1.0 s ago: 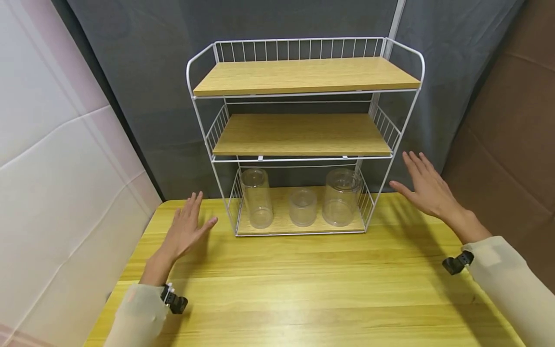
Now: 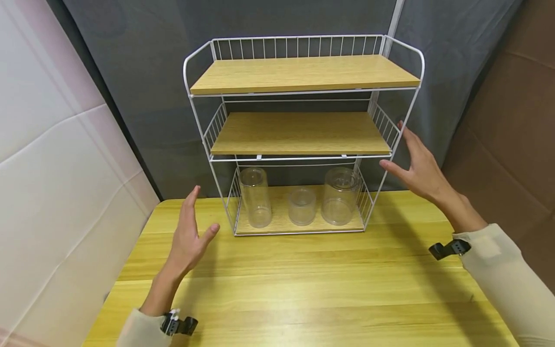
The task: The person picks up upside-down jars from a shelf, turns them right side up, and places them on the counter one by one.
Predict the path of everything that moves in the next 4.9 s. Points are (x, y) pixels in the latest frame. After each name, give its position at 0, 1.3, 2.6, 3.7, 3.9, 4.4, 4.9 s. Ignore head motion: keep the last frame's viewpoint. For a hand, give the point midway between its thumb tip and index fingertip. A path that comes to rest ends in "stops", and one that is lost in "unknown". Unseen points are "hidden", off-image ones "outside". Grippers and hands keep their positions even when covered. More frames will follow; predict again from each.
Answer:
tall narrow clear jar: (256, 198) (256, 198) (257, 198) (258, 199) (260, 202) (265, 207) (279, 209)
left hand: (198, 203) (238, 196) (243, 176) (247, 181) (248, 183) (246, 190) (249, 192)
right hand: (377, 143) (366, 138) (365, 139) (371, 141) (371, 151) (377, 174) (343, 211)

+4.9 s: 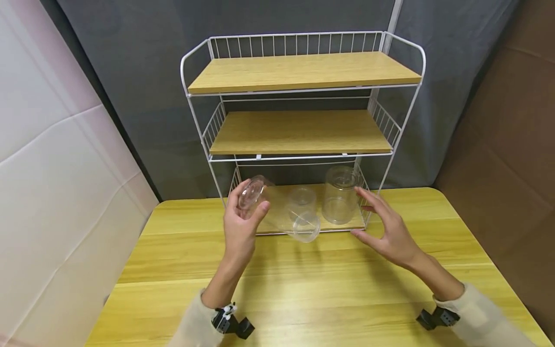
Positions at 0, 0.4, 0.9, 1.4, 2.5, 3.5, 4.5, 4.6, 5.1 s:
tall narrow clear jar: (279, 209) (294, 208) (304, 209) (319, 209) (366, 227) (397, 225) (409, 228) stops
left hand: (249, 192) (251, 188) (257, 191) (265, 202) (194, 157) (208, 134) (214, 139) stops
right hand: (344, 210) (323, 219) (324, 218) (345, 207) (363, 207) (388, 208) (400, 211) stops

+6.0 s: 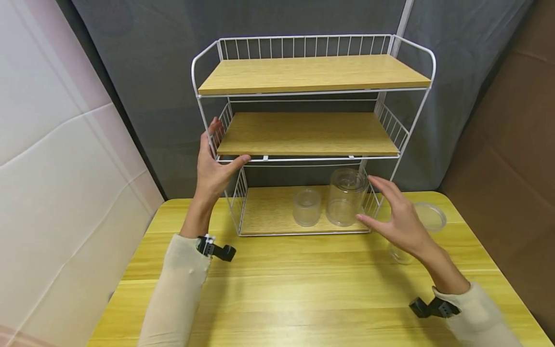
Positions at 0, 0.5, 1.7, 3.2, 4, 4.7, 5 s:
large wide clear jar: (345, 197) (345, 197) (345, 197) (342, 213) (332, 218) (322, 210) (320, 211)
left hand: (222, 140) (222, 140) (222, 139) (211, 149) (265, 207) (285, 223) (284, 223)
right hand: (350, 198) (336, 186) (330, 180) (330, 198) (337, 198) (344, 192) (340, 194)

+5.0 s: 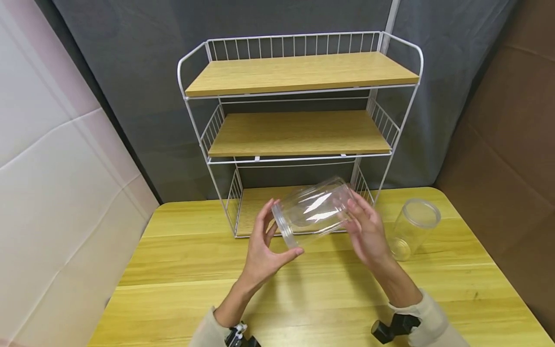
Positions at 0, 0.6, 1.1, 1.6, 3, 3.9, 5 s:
large wide clear jar: (314, 210) (305, 220) (288, 223) (266, 227) (216, 244) (205, 246) (202, 246)
left hand: (277, 224) (268, 222) (258, 222) (242, 223) (203, 230) (196, 228) (257, 215)
right hand: (334, 193) (328, 206) (354, 192) (378, 168) (369, 137) (365, 138) (364, 140)

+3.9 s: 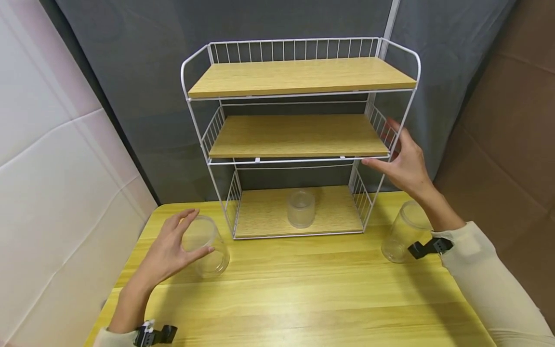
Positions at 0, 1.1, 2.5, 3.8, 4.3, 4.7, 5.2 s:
left hand: (196, 228) (257, 215) (283, 200) (288, 202) (284, 202) (281, 202) (277, 201)
right hand: (364, 141) (362, 142) (363, 143) (362, 143) (366, 143) (370, 150) (356, 177)

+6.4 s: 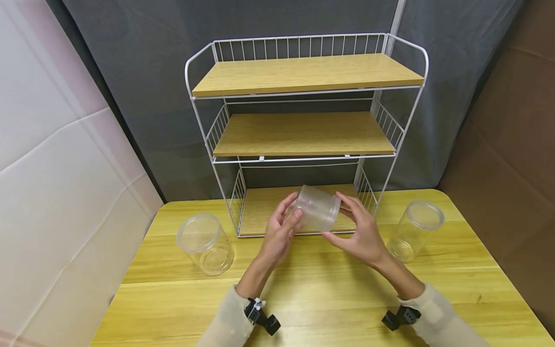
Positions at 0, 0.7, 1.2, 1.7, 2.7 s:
short frosted jar: (316, 209) (322, 219) (318, 235) (315, 246) (313, 247)
left hand: (288, 202) (294, 222) (296, 238) (294, 247) (286, 239)
right hand: (317, 213) (316, 217) (306, 232) (301, 241) (304, 241)

